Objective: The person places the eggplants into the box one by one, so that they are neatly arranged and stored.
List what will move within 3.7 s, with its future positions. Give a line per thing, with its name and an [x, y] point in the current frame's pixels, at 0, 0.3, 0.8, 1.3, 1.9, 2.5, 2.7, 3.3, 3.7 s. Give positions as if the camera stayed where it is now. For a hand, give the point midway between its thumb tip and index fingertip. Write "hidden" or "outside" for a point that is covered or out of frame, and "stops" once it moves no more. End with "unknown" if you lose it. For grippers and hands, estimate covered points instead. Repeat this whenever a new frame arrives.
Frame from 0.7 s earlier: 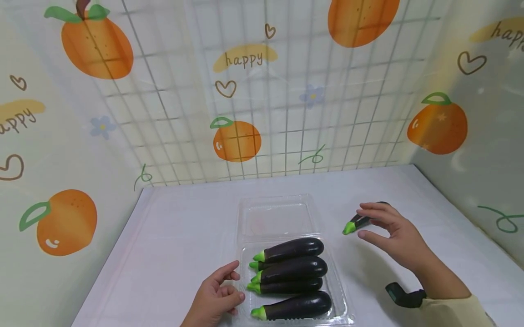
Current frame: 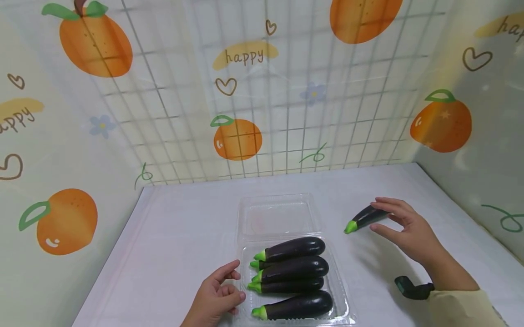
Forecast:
dark purple eggplant with green stem: [368, 214] [368, 214] [368, 214] [368, 215] [365, 215] [370, 208] [371, 206] [344, 208] [321, 218]
right hand: [380, 214] [385, 209] [386, 205] [383, 207] [382, 212] [385, 210] [387, 207] [366, 220] [344, 230]

